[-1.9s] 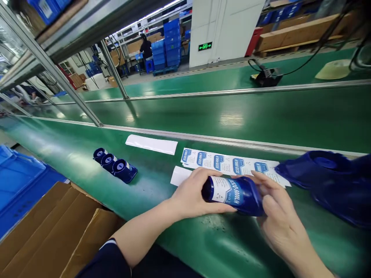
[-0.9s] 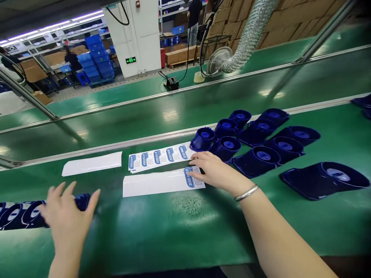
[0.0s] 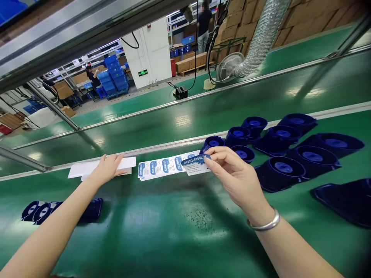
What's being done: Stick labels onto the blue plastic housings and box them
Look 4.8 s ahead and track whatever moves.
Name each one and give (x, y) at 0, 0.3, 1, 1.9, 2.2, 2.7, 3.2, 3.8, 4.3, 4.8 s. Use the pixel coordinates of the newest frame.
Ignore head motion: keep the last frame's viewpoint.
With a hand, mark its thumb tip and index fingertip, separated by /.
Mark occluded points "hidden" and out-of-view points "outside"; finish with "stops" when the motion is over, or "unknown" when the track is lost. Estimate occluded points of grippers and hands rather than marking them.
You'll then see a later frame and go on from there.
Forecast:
blue plastic housing: (212, 146) (212, 146) (206, 146) (153, 183) (158, 191) (162, 197) (157, 192) (160, 191) (162, 189) (166, 191)
blue and white label: (196, 164) (222, 130) (210, 118) (173, 180) (176, 184) (190, 188) (180, 185) (177, 193) stops
left hand: (124, 170)/(123, 155) (126, 172)/(125, 157) (209, 246)/(205, 203) (147, 180)/(160, 183) (148, 185)/(161, 183) (153, 196)/(161, 184) (153, 188)/(161, 184) (156, 184)/(162, 179) (158, 185)/(158, 174) (159, 188)/(159, 176)
right hand: (207, 162)/(207, 164) (222, 151)/(229, 135) (203, 147)/(212, 126) (173, 187)/(178, 175) (174, 183)/(182, 177) (177, 191)/(194, 188) (170, 188)/(182, 183) (169, 193)/(179, 193) (166, 195)/(177, 192) (165, 194)/(176, 193)

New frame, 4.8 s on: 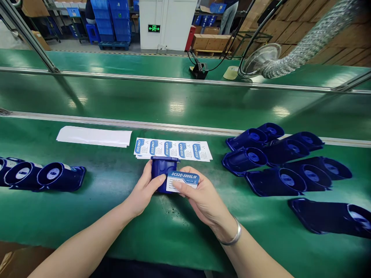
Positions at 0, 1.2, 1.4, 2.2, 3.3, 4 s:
left hand: (164, 173)/(161, 158) (163, 173)/(161, 158) (168, 179)/(162, 158) (172, 183)/(163, 157) stops

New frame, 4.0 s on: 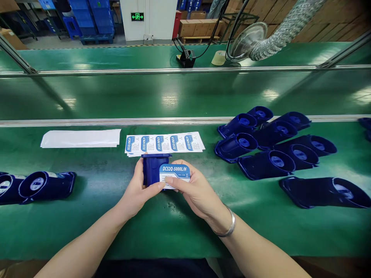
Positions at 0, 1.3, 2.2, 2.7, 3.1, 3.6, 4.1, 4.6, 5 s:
blue plastic housing: (155, 172) (151, 169) (154, 174) (157, 181) (154, 181) (158, 176) (167, 183) (170, 186) (171, 183)
blue and white label: (174, 175) (171, 172) (168, 180) (164, 187) (159, 189) (156, 180) (164, 187) (166, 190) (167, 187)
left hand: (163, 180)/(153, 153) (154, 169)/(151, 155) (161, 182)/(156, 163) (159, 193)/(161, 167) (153, 194)/(156, 166) (148, 165)/(173, 172) (155, 168)/(182, 185) (153, 169)/(171, 178) (157, 171)/(173, 181)
right hand: (167, 177)/(170, 172) (167, 173)/(166, 168) (179, 172)/(188, 182) (175, 173)/(182, 186) (172, 169)/(174, 175) (186, 157)/(172, 149) (183, 163)/(165, 154) (191, 179)/(171, 160) (188, 171)/(172, 158)

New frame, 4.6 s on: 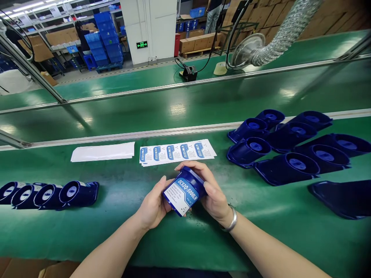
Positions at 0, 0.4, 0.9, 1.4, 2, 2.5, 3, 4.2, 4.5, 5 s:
blue plastic housing: (184, 192) (185, 189) (184, 187) (182, 186) (182, 184) (179, 192) (180, 190) (179, 189) (177, 191) (175, 198)
blue and white label: (181, 195) (182, 192) (182, 190) (180, 187) (179, 185) (175, 197) (176, 194) (175, 192) (174, 195) (169, 203)
left hand: (167, 176)/(186, 184) (172, 178)/(187, 187) (174, 181)/(179, 177) (190, 202)/(175, 175) (193, 208)/(176, 173) (172, 177)/(177, 175) (182, 189)/(180, 175) (192, 202)/(176, 177) (178, 184)/(177, 176) (175, 184)/(178, 180)
right hand: (203, 183)/(184, 167) (201, 176)/(184, 165) (195, 170)/(187, 159) (194, 168)/(187, 159) (193, 165)/(186, 159) (191, 190)/(180, 167) (191, 183)/(178, 167) (190, 186)/(179, 170) (191, 191)/(180, 171) (184, 203)/(172, 181)

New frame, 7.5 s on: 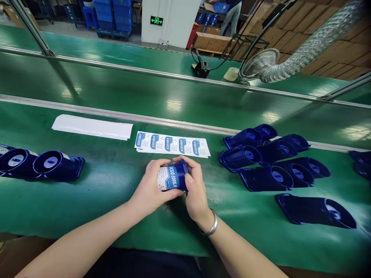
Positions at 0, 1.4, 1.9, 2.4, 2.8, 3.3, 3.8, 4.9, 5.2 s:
blue plastic housing: (173, 177) (183, 172) (133, 188) (90, 172) (77, 168) stops
blue and white label: (168, 178) (180, 170) (136, 181) hidden hidden hidden hidden hidden hidden
left hand: (184, 192)/(169, 163) (181, 196)/(173, 159) (138, 191)/(123, 167) (112, 163)/(103, 149) (151, 151)/(148, 132) (142, 150)/(141, 133) (141, 153)/(143, 140) (138, 146)/(142, 143) (138, 142)/(136, 126)
right hand: (187, 176)/(180, 159) (196, 158)/(184, 153) (188, 164)/(177, 156) (175, 160)/(175, 145) (184, 151)/(186, 139) (185, 155)/(187, 143) (183, 159)/(185, 145) (190, 154)/(186, 149) (191, 152)/(191, 151)

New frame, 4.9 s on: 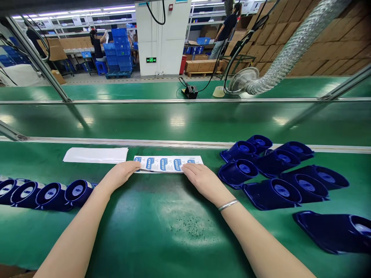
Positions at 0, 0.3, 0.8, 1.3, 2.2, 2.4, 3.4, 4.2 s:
sheet of blue and white labels: (168, 164) (166, 160) (166, 164) (170, 167) (170, 162) (176, 157) (195, 135) (154, 186)
sheet of blue and white labels: hidden (160, 168) hidden hidden (169, 170) (170, 169) (165, 165) (169, 168)
left hand: (137, 169)/(141, 166) (137, 166)/(135, 151) (140, 161)/(135, 155) (145, 162)/(141, 155) (144, 164)/(143, 161) (141, 160)/(137, 160) (141, 165)/(137, 159) (133, 193)/(125, 170)
right hand: (188, 174)/(183, 168) (188, 171)/(187, 170) (184, 175)/(182, 171) (179, 174)/(184, 157) (202, 165)/(199, 160) (212, 161)/(210, 157) (227, 155)/(220, 152) (187, 185)/(184, 183)

